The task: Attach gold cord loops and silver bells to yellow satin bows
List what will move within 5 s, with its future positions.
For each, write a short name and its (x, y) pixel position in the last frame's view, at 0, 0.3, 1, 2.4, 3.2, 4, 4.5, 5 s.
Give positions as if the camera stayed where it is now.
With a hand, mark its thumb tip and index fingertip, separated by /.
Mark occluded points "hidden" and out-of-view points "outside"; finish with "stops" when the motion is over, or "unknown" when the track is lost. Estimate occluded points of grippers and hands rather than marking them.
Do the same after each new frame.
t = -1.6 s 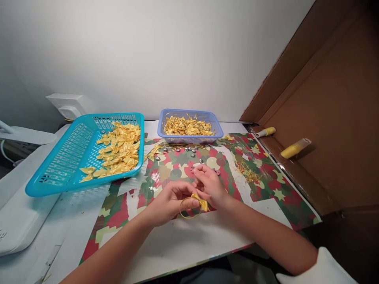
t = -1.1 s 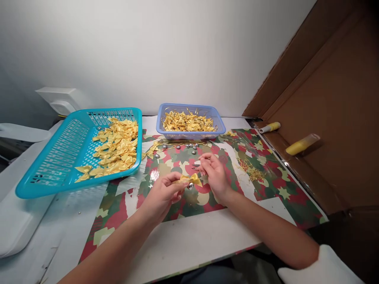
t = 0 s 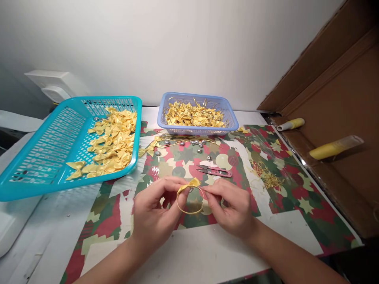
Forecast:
yellow satin bow with gold cord and silver bell: (191, 185) (193, 187) (194, 187) (194, 191) (195, 192) (195, 193) (195, 191) (194, 190)
left hand: (185, 192)/(185, 196) (186, 195)/(186, 197) (189, 190)/(187, 195) (184, 199)/(189, 199) (185, 200)/(189, 201) (194, 193)/(187, 201) (196, 193)/(186, 200) (194, 190)/(180, 197)
right hand: (210, 193)/(200, 194) (211, 194)/(200, 194) (215, 194)/(202, 196) (215, 196)/(205, 198) (216, 196)/(206, 198) (219, 196)/(207, 199) (217, 195)/(205, 199) (217, 195)/(204, 194)

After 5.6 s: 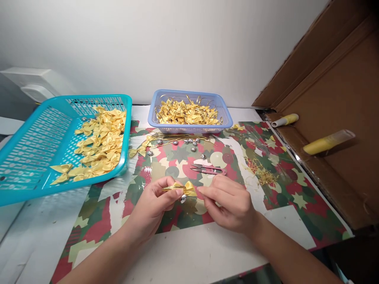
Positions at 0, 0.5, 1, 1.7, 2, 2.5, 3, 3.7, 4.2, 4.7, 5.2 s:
left hand: (185, 189)/(172, 198) (186, 190)/(172, 198) (185, 189)/(169, 198) (185, 193)/(173, 198) (186, 194)/(172, 201) (184, 192)/(171, 199) (185, 192)/(170, 200) (184, 191)/(170, 199) (188, 192)/(174, 199) (185, 189)/(172, 200) (183, 192)/(180, 200)
right hand: (210, 193)/(197, 196) (209, 193)/(196, 198) (201, 194)/(193, 199) (194, 194)/(191, 202) (201, 192)/(193, 198) (201, 192)/(193, 196) (207, 192)/(192, 198) (199, 193)/(188, 197) (196, 193)/(193, 201) (196, 193)/(194, 201) (194, 196)/(188, 193)

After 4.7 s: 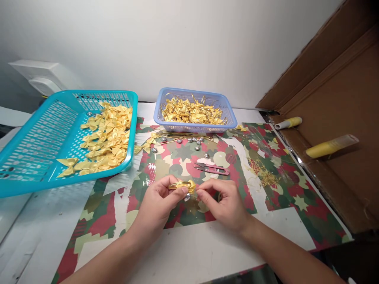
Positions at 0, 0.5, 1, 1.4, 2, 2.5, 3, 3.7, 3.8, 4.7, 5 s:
yellow satin bow with gold cord and silver bell: (188, 188) (187, 189) (191, 191) (192, 189) (192, 188) (194, 186) (193, 185) (192, 184) (193, 185) (192, 180) (190, 180)
left hand: (190, 187)/(176, 197) (187, 190)/(184, 197) (188, 191)/(190, 196) (189, 191)/(187, 199) (191, 189)/(188, 195) (194, 186)/(186, 193) (195, 185)/(185, 190) (195, 182)/(187, 187) (194, 182)/(186, 188) (191, 180)/(187, 182) (193, 185)/(188, 180)
right hand: (200, 191)/(198, 199) (199, 193)/(193, 190) (201, 188)/(195, 192) (217, 186)/(206, 184) (203, 184)/(201, 191) (225, 173)/(223, 175) (239, 172)/(238, 174) (263, 178)/(261, 183) (265, 176)/(264, 180) (214, 196)/(208, 196) (242, 199)/(245, 196)

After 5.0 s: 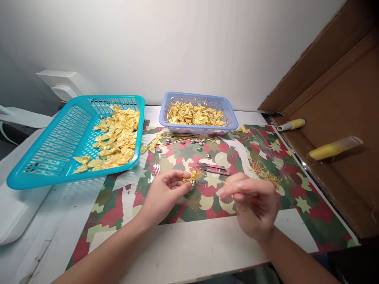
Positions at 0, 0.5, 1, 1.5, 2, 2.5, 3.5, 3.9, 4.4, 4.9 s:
yellow satin bow with gold cord and silver bell: (191, 177) (195, 182) (201, 193) (198, 193) (197, 193) (196, 193) (192, 189) (191, 185) (191, 186) (187, 181)
left hand: (194, 183)/(191, 178) (195, 186)/(195, 185) (202, 196)/(198, 197) (200, 195)/(198, 195) (199, 195)/(198, 197) (199, 196)/(198, 198) (192, 193)/(193, 191) (190, 192)/(192, 190) (191, 190)/(192, 191) (187, 185)/(188, 185)
right hand: (239, 194)/(241, 190) (227, 174)/(224, 172) (217, 161)/(213, 158) (206, 188)/(203, 190) (203, 189)/(202, 191) (205, 188)/(203, 191) (206, 199)/(204, 203) (202, 206)/(193, 199) (198, 194)/(198, 200) (208, 225)/(210, 236)

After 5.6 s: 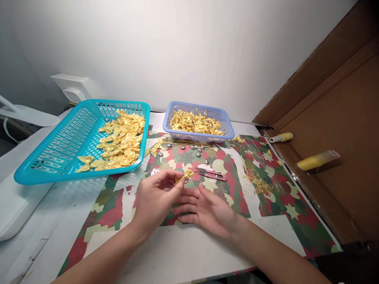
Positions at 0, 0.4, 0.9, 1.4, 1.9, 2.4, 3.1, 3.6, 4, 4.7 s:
yellow satin bow with gold cord and silver bell: (186, 177) (188, 180) (191, 189) (193, 193) (198, 188) (194, 185) stops
left hand: (185, 179)/(183, 179) (188, 184)/(186, 183) (191, 192)/(191, 195) (188, 195)/(188, 200) (195, 190)/(196, 192) (195, 186)/(192, 188) stops
right hand: (199, 181)/(181, 193) (231, 168)/(222, 174) (228, 178)/(215, 181) (231, 178)/(221, 183) (233, 175)/(225, 173) (205, 188)/(195, 181) (205, 195)/(198, 199) (204, 195)/(199, 199) (204, 193)/(200, 199) (203, 192)/(200, 198)

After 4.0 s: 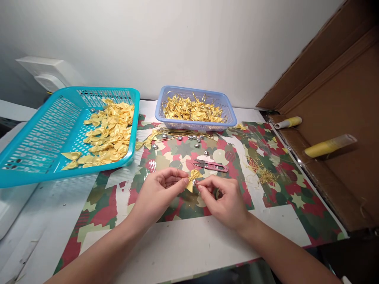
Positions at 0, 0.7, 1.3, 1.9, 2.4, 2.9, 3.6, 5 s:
yellow satin bow with gold cord and silver bell: (192, 179) (193, 177) (193, 176) (194, 176) (194, 176) (195, 178) (195, 178) (196, 200)
left hand: (193, 179)/(188, 179) (194, 178)/(188, 181) (196, 180)/(189, 182) (195, 180)/(191, 183) (193, 181)/(190, 182) (194, 182)/(192, 186) (195, 182)/(190, 185) (196, 200)/(195, 204)
right hand: (203, 188)/(199, 194) (202, 187)/(199, 193) (201, 187)/(199, 194) (201, 186)/(198, 191) (199, 186)/(198, 192) (197, 184)/(196, 188) (210, 172)/(203, 163) (194, 194)/(196, 197)

